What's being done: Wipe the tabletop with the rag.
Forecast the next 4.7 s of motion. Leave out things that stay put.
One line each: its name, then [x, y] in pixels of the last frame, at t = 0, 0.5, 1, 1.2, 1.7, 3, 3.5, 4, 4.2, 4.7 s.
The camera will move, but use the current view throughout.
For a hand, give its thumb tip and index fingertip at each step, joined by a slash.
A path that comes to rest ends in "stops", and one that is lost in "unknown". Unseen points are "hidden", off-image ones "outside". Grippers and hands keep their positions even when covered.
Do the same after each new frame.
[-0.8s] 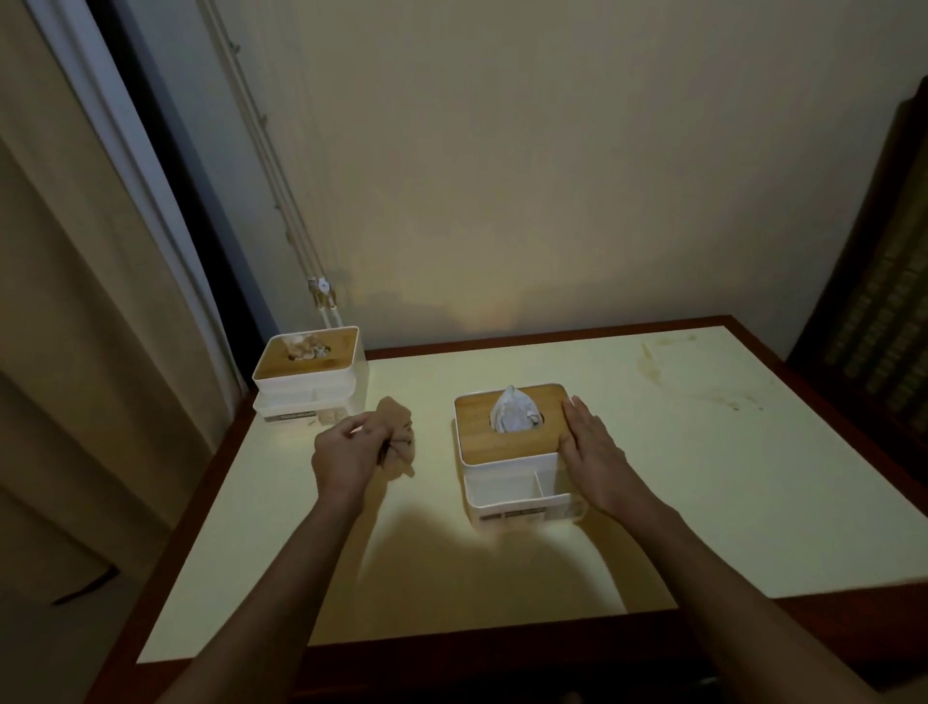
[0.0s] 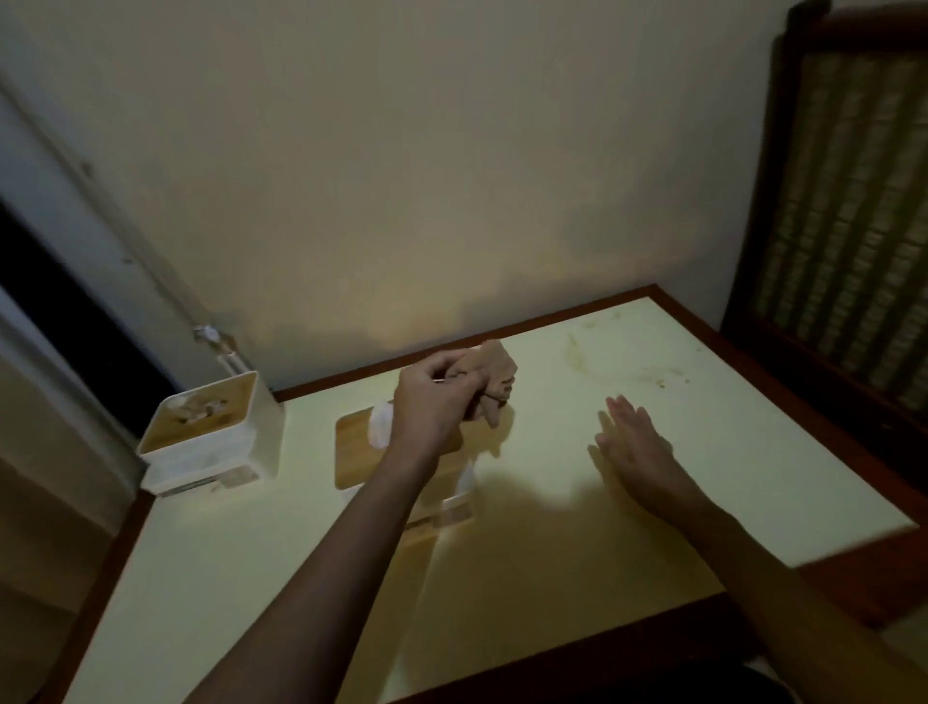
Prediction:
brown rag: [487, 379] [635, 409] [615, 391] [669, 360] [565, 357] [546, 338] [573, 417] [590, 445] stops
left hand: [480, 372]/[482, 352] [642, 392]/[631, 387] [656, 405]/[645, 381] [721, 377]/[706, 359] [606, 356]/[586, 341] [572, 345]/[554, 340] [614, 425]/[581, 420] [561, 409]/[551, 382] [419, 418]/[415, 395] [355, 492]/[345, 465]
right hand: [597, 430]/[604, 399] [747, 416]/[759, 391] [755, 414]/[766, 385] [757, 412]/[767, 381] [761, 412]/[764, 384] [759, 410]/[762, 380] [735, 435]/[719, 418] [646, 424]/[640, 391] [524, 431]/[524, 392] [410, 471]/[434, 443]

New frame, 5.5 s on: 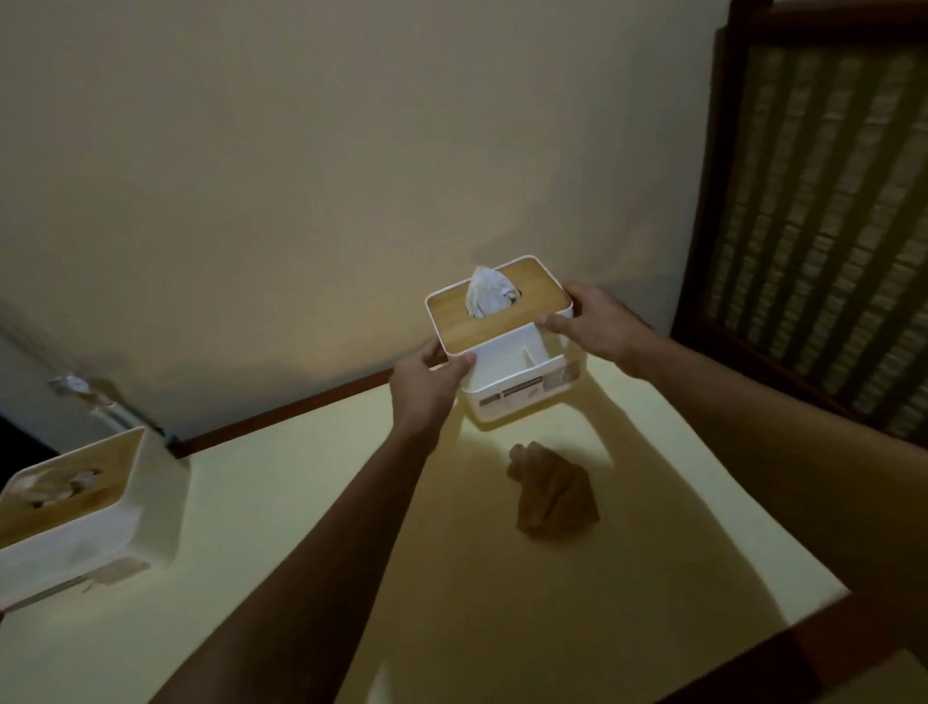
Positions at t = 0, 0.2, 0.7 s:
white tissue box with wooden lid: [506, 337] [535, 318] [563, 331]
left hand: [470, 356]/[461, 336] [507, 333]/[501, 315] [541, 338]/[528, 325]
right hand: [539, 318]/[537, 305] [574, 297]/[568, 291] [605, 310]/[597, 304]

